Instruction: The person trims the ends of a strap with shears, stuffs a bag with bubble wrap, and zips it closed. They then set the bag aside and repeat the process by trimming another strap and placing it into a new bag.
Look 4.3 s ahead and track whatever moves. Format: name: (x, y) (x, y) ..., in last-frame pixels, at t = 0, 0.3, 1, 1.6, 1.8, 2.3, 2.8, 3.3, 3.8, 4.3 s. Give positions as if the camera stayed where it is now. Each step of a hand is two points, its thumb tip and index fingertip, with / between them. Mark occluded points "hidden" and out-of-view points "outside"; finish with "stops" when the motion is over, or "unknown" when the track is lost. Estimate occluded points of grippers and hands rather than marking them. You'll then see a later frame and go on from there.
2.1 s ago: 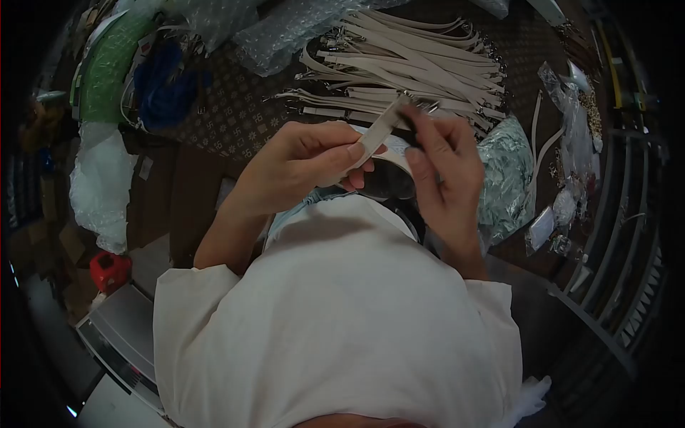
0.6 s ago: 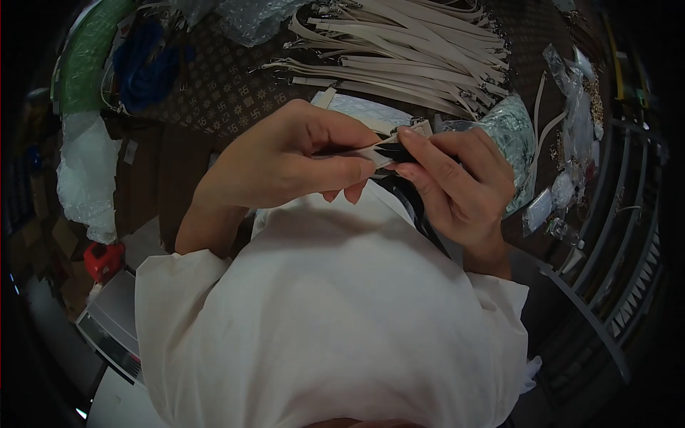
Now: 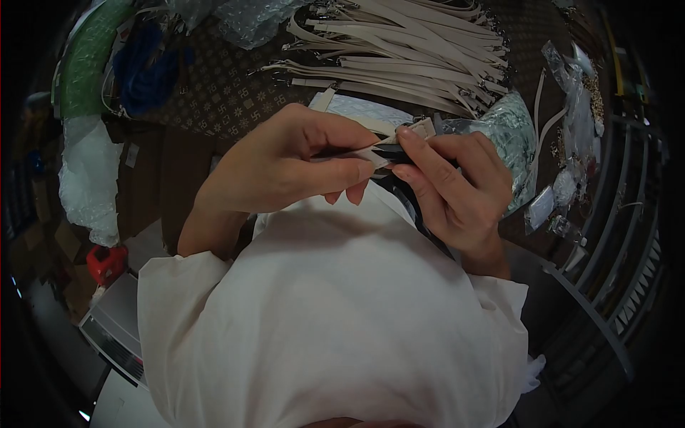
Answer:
beige strap with metal clasps: (369, 154) (372, 154) (395, 119) (425, 116) (420, 129) (408, 126) (384, 99) (384, 101) (388, 102) (391, 121)
black thread snips: (394, 154) (395, 154) (469, 140) (513, 131) (516, 128) (489, 109) (409, 135) (404, 131) (406, 138) (446, 113)
left hand: (364, 175)/(380, 164) (369, 166)/(379, 172) (367, 127)/(383, 146) (366, 107)/(389, 91) (388, 162)/(400, 163) (389, 161)/(398, 168) (369, 132)/(387, 122) (369, 132)/(385, 136) (369, 139)/(387, 137) (381, 144)/(398, 144)
right hand: (398, 169)/(408, 135) (400, 167)/(411, 138) (437, 134)/(433, 118) (478, 112)/(454, 111) (486, 100)/(451, 126) (460, 102)/(426, 123) (407, 160)/(426, 117) (404, 153)/(422, 116) (405, 160)/(424, 121) (424, 100)/(400, 117)

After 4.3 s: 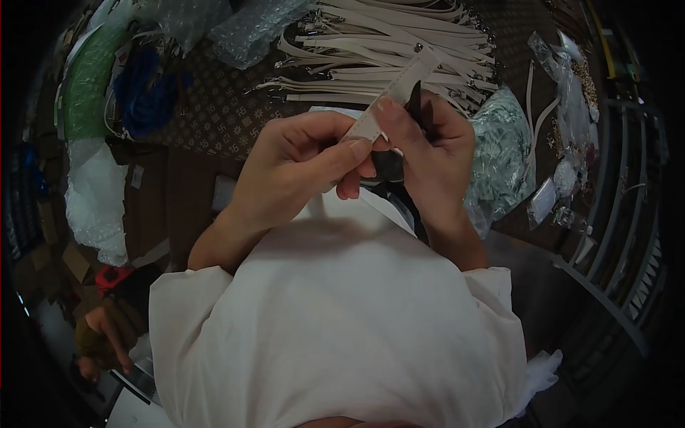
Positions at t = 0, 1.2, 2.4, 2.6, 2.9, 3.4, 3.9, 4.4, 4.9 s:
beige strap with metal clasps: (369, 123) (358, 103) (362, 98) (362, 99) (365, 97) (354, 93) (338, 89) (329, 84) (327, 81)
black thread snips: (418, 109) (379, 130) (378, 134) (376, 135) (377, 136) (371, 139) (359, 136) (353, 129) (351, 129)
left hand: (361, 145)/(379, 145) (349, 132)/(358, 129) (349, 136)/(359, 129) (349, 138)/(358, 131) (349, 138)/(359, 131) (347, 142)/(361, 129) (341, 140)/(355, 124) (334, 128)/(352, 110) (334, 128)/(352, 113)
right hand: (394, 99)/(378, 118) (385, 152)/(392, 115) (389, 152)/(394, 117) (389, 153)/(395, 119) (390, 153)/(396, 118) (376, 159)/(392, 119) (382, 155)/(389, 118) (375, 148)/(386, 110) (378, 149)/(386, 110)

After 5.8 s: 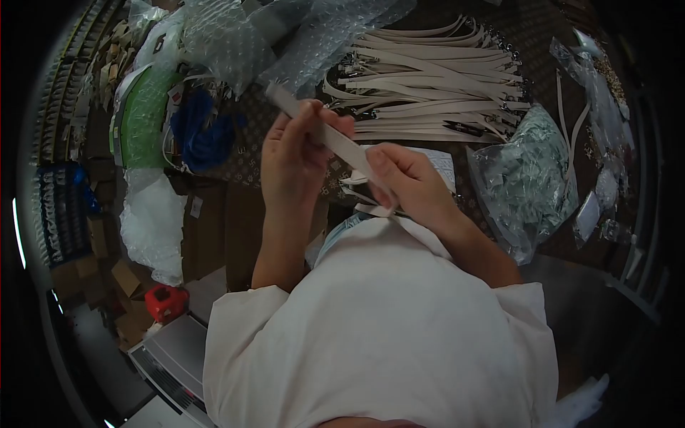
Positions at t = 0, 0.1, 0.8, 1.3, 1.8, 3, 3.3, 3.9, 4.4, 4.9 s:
beige strap with metal clasps: (342, 147) (333, 154) (326, 131) (369, 110) (394, 126) hidden hidden hidden hidden hidden
pale patterned zip bag: (433, 169) (433, 169) (433, 169) (433, 169) (433, 169) (411, 151) (403, 155) (410, 157) (373, 169) (363, 152)
left hand: (301, 108)/(315, 105) (247, 106)/(258, 100) (185, 122)/(194, 75) (301, 141)/(360, 164) (364, 135)/(394, 143) (413, 183)/(423, 172) (344, 168)/(345, 161) (347, 173)/(345, 173) (319, 211)/(315, 209) (346, 174)/(330, 146)
right hand: (370, 162)/(360, 174) (383, 171)/(374, 179) (412, 180)/(410, 170) (405, 144)/(386, 141) (421, 132)/(410, 117) (437, 183)/(438, 179) (391, 172)/(397, 170) (354, 173)/(358, 170) (419, 136)/(430, 138) (400, 120)/(403, 120)

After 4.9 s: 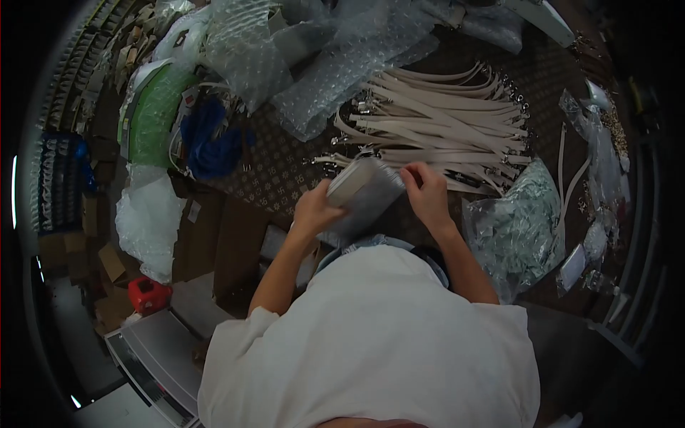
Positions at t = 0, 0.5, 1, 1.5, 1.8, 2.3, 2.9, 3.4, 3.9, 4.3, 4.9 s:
pale patterned zip bag: (364, 195) (259, 234) hidden hidden hidden hidden hidden hidden hidden hidden hidden
pale patterned zip bag: hidden outside outside (331, 3) (396, 178) (401, 211) (406, 213) (406, 213) (402, 214) (399, 215) (397, 217)
left hand: (345, 213)/(333, 184) (228, 195)/(215, 186) outside (307, 24)/(296, 11) (368, 203)/(364, 174) (375, 224)/(388, 215) (383, 228)/(402, 199) (388, 228)/(401, 205) (387, 225)/(389, 214) (380, 230)/(388, 211) (351, 160)/(355, 153)
right hand: (403, 172)/(406, 172) (400, 177)/(402, 175) (396, 160)/(397, 161) (414, 128)/(410, 122) (439, 182)/(439, 166) (449, 200)/(447, 198) (512, 244)/(517, 242) (522, 227)/(532, 219) (528, 227)/(533, 234) (541, 220)/(543, 224) (518, 238)/(526, 231)

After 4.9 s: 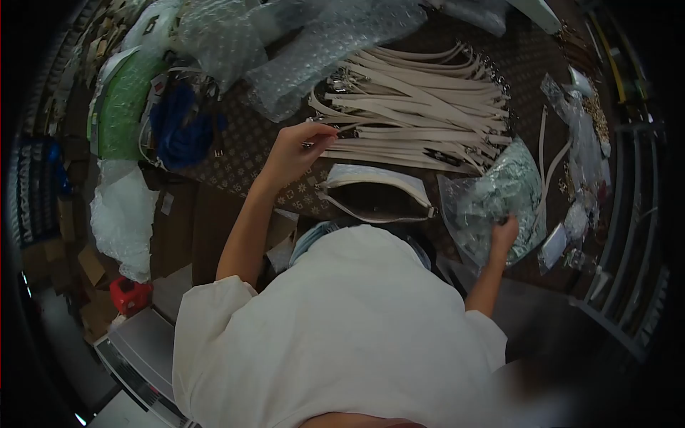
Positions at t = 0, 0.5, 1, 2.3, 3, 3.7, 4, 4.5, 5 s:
pale patterned zip bag: (379, 194) (379, 194) (379, 194) (379, 194) (379, 194) (386, 173) (380, 183) (379, 188) (361, 166)
clear bubble wrap sheet: (326, 53) (326, 53) (347, 65) (379, 145) (375, 217) (387, 205) (391, 189) (393, 202) hidden
left hand: (330, 140)/(334, 133) (317, 84)/(312, 59) (280, 83)/(278, 79) (296, 133)/(282, 109) (331, 206)/(349, 197) (343, 220)/(365, 192) (346, 190)/(358, 182) (360, 221)/(378, 207) (351, 223)/(355, 219)
right hand: (500, 217)/(507, 210) (513, 216)/(516, 213) (467, 198)/(473, 190) (478, 212)/(454, 125) (407, 232)/(397, 223) (410, 219)/(403, 202) (413, 197)/(411, 190) (401, 222)/(404, 212) (378, 167)/(379, 166)

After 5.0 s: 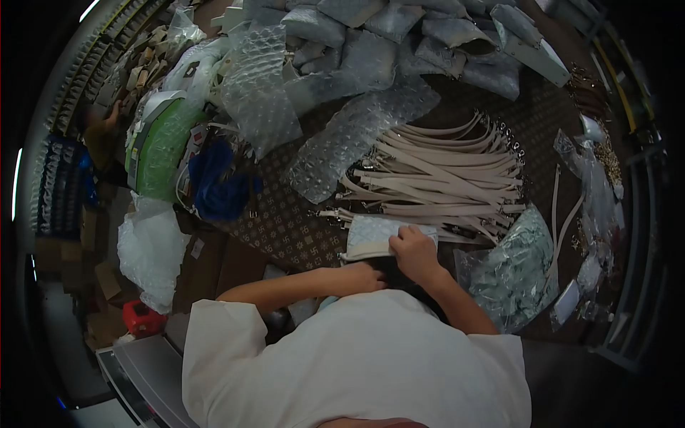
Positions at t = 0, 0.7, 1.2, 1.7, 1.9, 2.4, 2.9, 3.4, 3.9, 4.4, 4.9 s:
pale patterned zip bag: (383, 241) (386, 242) (387, 243) (397, 263) stops
clear bubble wrap sheet: (353, 134) (380, 119) (393, 167) stops
beige strap with metal clasps: hidden hidden (431, 167) (445, 186) (444, 206) (434, 245) (420, 246) (416, 247) (421, 272) (404, 237) (410, 250)
left hand: (371, 292)/(375, 288) (350, 126)/(353, 109) (418, 170)/(423, 161) (434, 183)/(438, 175) (444, 209)/(447, 203) (376, 243)/(384, 242) (373, 267)/(377, 270) (310, 263)/(341, 298) (408, 279)/(410, 284) (330, 211)/(346, 244) (405, 270)/(410, 254)
right hand: (398, 245)/(399, 245) (394, 258)/(400, 234) (387, 248)/(391, 233) (446, 213)/(455, 201) (447, 215)/(453, 207) (491, 247)/(493, 251) (488, 244)/(495, 237) (481, 242)/(492, 236) (449, 277)/(449, 266) (459, 276)/(455, 266) (401, 286)/(389, 299)

